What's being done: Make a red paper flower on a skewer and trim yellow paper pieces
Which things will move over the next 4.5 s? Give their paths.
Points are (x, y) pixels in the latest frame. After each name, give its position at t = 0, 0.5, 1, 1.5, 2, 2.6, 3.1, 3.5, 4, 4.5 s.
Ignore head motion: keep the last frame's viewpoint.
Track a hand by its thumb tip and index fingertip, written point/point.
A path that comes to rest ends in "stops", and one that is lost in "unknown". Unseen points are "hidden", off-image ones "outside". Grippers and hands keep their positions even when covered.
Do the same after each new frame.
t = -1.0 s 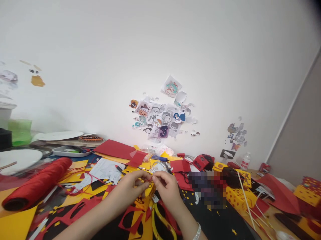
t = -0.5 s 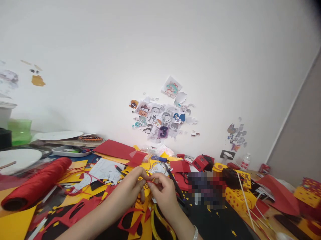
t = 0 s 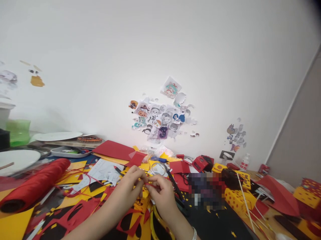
black stick with red string: hidden hidden hidden hidden (134, 204) (137, 198) (133, 200) (135, 200) (138, 200) (137, 196)
left hand: (144, 180)/(145, 186) (144, 180)/(144, 180) (149, 177)/(146, 178) (151, 180)/(146, 179) (154, 177)/(149, 179) (152, 174)/(148, 181) (145, 170)/(142, 176) (148, 173)/(142, 179) (150, 176)/(144, 179) (151, 174)/(144, 177)
right hand: (146, 186)/(145, 184) (147, 185)/(146, 185) (149, 183)/(146, 183) (152, 180)/(151, 182) (152, 180)/(151, 181) (153, 179)/(150, 180) (153, 182)/(147, 182) (151, 182)/(145, 180) (147, 183)/(147, 183) (153, 177)/(152, 181)

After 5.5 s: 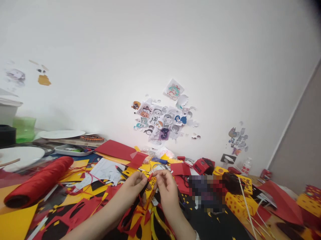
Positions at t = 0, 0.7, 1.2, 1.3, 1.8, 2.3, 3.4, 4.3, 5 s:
black stick with red string: (138, 199) (141, 196) (143, 194) (143, 194) (145, 199) (149, 196) (135, 179) (176, 94) (162, 78)
yellow paper cube lantern with doodles: (150, 187) (150, 187) (150, 187) (150, 187) (150, 187) (150, 187) (150, 187) (135, 158) (120, 151)
left hand: (153, 174)/(147, 184) (150, 175)/(144, 180) (153, 175)/(148, 188) (155, 173)/(150, 191) (154, 176)/(151, 193) (157, 178)/(150, 183) (140, 161)/(135, 152) (115, 149)/(114, 153) (143, 174)/(142, 180)
right hand: (158, 174)/(155, 177) (157, 177)/(154, 179) (153, 179)/(152, 195) (154, 179)/(155, 195) (162, 183)/(161, 201) (157, 183)/(156, 196) (135, 199)/(140, 187) (185, 99)/(181, 98) (168, 86)/(165, 82)

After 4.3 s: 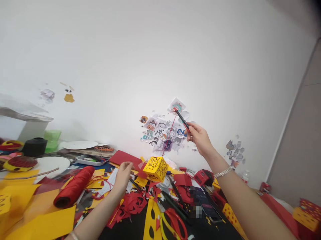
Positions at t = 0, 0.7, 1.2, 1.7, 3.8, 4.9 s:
black stick with red string: (183, 121) (173, 108) (174, 99) (172, 106) (141, 179) (146, 180)
yellow paper cube lantern with doodles: (156, 169) (143, 164) (150, 150) (148, 158) (105, 196) (116, 193)
left hand: (135, 161)/(133, 164) (154, 182)/(153, 187) (147, 202)/(148, 179) (145, 194)/(143, 189) unknown
right hand: (190, 126)/(187, 123) (177, 115)/(175, 111) (180, 107)/(176, 103) (178, 114)/(173, 112) (144, 193)/(142, 188) (147, 190)/(144, 188)

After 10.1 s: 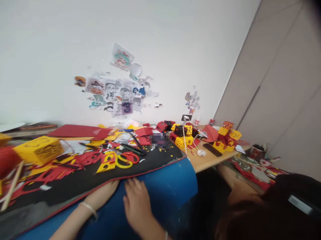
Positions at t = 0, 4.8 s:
black desk mat with red edge: (90, 179) (86, 184)
left hand: (110, 181)/(126, 174) (93, 216)/(84, 202)
right hand: (128, 194)/(126, 181) (167, 167)/(169, 162)

